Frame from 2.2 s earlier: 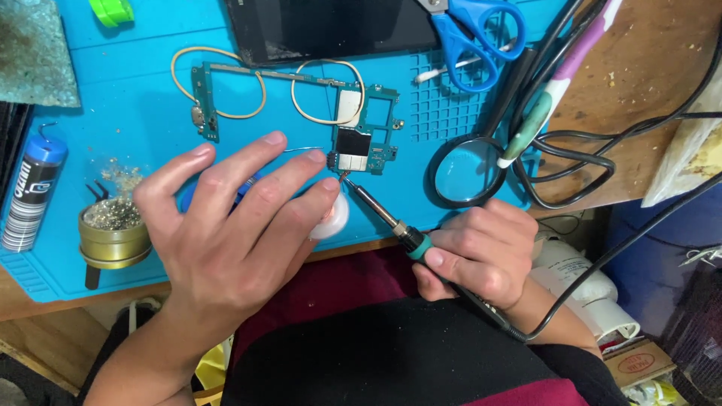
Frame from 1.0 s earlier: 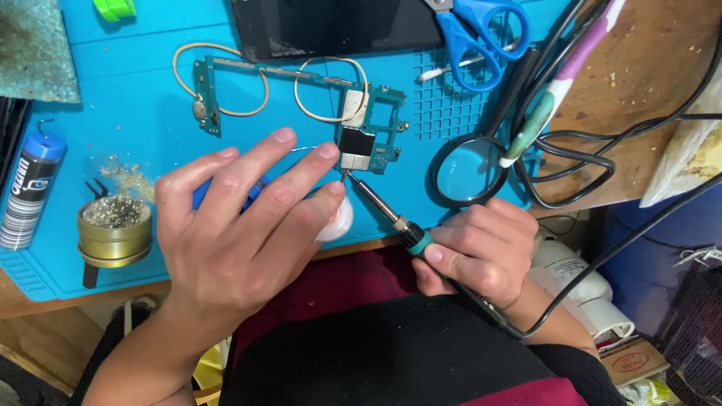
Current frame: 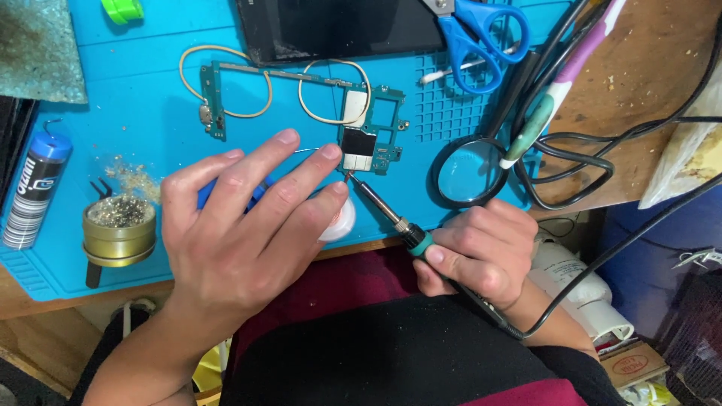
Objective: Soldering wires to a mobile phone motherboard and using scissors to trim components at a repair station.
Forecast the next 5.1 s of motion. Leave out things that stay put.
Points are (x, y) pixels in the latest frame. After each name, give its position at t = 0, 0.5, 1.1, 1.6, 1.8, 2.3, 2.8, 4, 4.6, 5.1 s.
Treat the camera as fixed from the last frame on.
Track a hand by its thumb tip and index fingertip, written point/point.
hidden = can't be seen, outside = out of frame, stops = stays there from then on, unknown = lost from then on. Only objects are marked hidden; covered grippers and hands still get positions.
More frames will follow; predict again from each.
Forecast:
left hand: (331, 186)/(340, 188) (336, 187)/(339, 189) (337, 202)/(342, 194) (343, 187)/(334, 188) (341, 182)/(331, 186) (341, 182)/(333, 186) (338, 179)/(333, 186) (336, 180)/(336, 184) stops

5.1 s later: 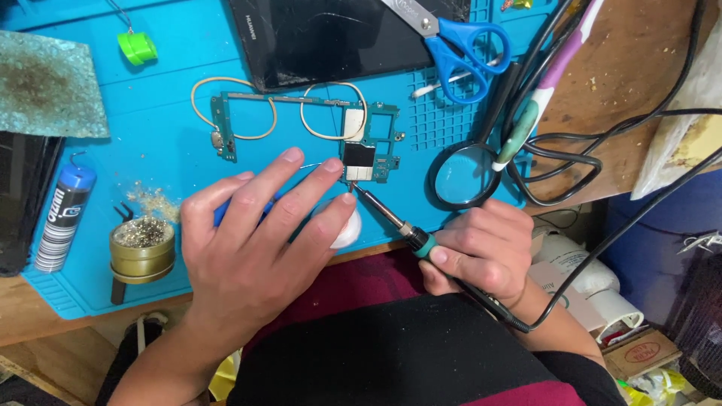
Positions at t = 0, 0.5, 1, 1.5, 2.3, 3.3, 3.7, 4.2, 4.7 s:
soldering iron with teal and black handle: (420, 242) (420, 243) (421, 243) (417, 242) (419, 243) (471, 246) (449, 247) (432, 247) (434, 246)
white desoldering wick spool: (345, 228) (344, 227) (344, 227) (345, 227) (345, 227) (307, 252) (352, 240) (350, 230) (351, 227)
left hand: (341, 197)/(347, 195) (338, 198)/(346, 197) (342, 197)/(347, 195) (342, 196)/(346, 198) (339, 196)/(346, 196) (305, 224)/(307, 224) (346, 216)/(353, 214) (342, 202)/(348, 202) (343, 203)/(349, 200)
right hand: (419, 263)/(436, 256) (421, 265)/(436, 257) (421, 265)/(440, 257) (416, 265)/(434, 256) (419, 265)/(435, 256) (468, 272)/(495, 269) (447, 263)/(468, 261) (433, 267)/(451, 260) (436, 267)/(455, 259)

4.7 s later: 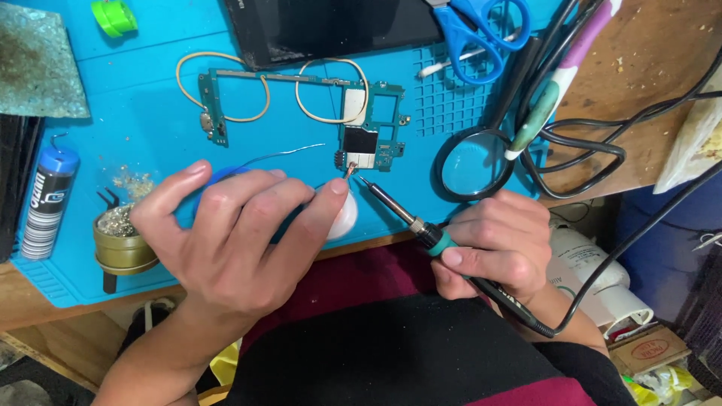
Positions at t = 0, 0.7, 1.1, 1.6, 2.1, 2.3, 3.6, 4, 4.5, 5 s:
soldering iron with teal and black handle: (434, 239) (427, 235) (426, 235) (425, 235) (425, 236) (424, 236) (422, 237) (420, 236) (422, 238) (448, 245)
green phone motherboard: (354, 113) (354, 113) (354, 113) (354, 113) (354, 113) (354, 113) (354, 113) (354, 113) (354, 113) (354, 128)
left hand: (333, 190)/(341, 187) (325, 186)/(344, 187) (331, 181)/(338, 183) (350, 204)/(341, 187) (355, 214)/(343, 191) (369, 215)/(342, 195) (368, 220)/(342, 195) (368, 222)/(344, 195) (369, 221)/(344, 197) (342, 228)/(331, 217)
right hand: (436, 262)/(457, 254) (427, 257)/(447, 250) (423, 257)/(443, 252) (423, 251)/(441, 254) (424, 254)/(440, 254) (424, 253)/(439, 255) (422, 259)/(440, 257) (419, 259)/(437, 255) (423, 259)/(439, 256) (456, 268)/(476, 263)

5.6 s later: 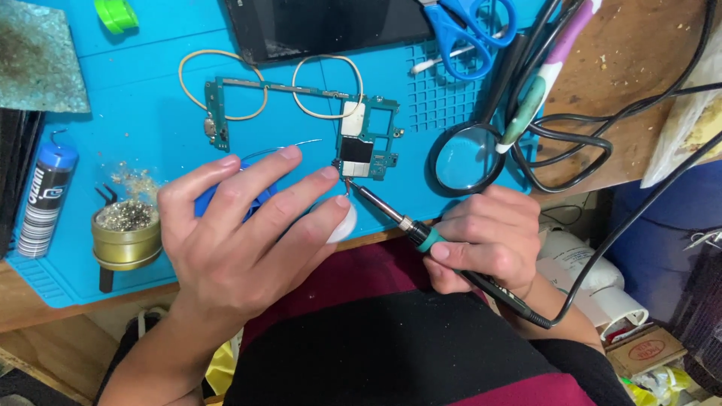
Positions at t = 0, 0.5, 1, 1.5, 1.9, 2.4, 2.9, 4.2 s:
soldering iron with teal and black handle: (423, 236) (422, 235) (419, 234) (421, 235) (422, 236) (471, 241) (434, 250) (429, 278)
white desoldering wick spool: (343, 223) (344, 223) (343, 224) (343, 224) (343, 223) (339, 268) (338, 250) (315, 270)
green phone motherboard: (352, 123) (352, 123) (352, 123) (352, 123) (352, 123) (357, 157) (359, 151) (359, 165)
left hand: (336, 208)/(340, 207) (336, 200)/(341, 205) (336, 201)/(342, 202) (338, 201)/(340, 204) (335, 202)/(342, 202) (347, 259)/(345, 246) (340, 236)/(344, 232) (336, 263)/(331, 245)
right hand: (426, 256)/(444, 250) (424, 253)/(443, 249) (420, 257)/(439, 249) (422, 255)/(441, 250) (426, 255)/(445, 251) (486, 272)/(503, 255) (447, 269)/(454, 260) (396, 296)/(400, 265)

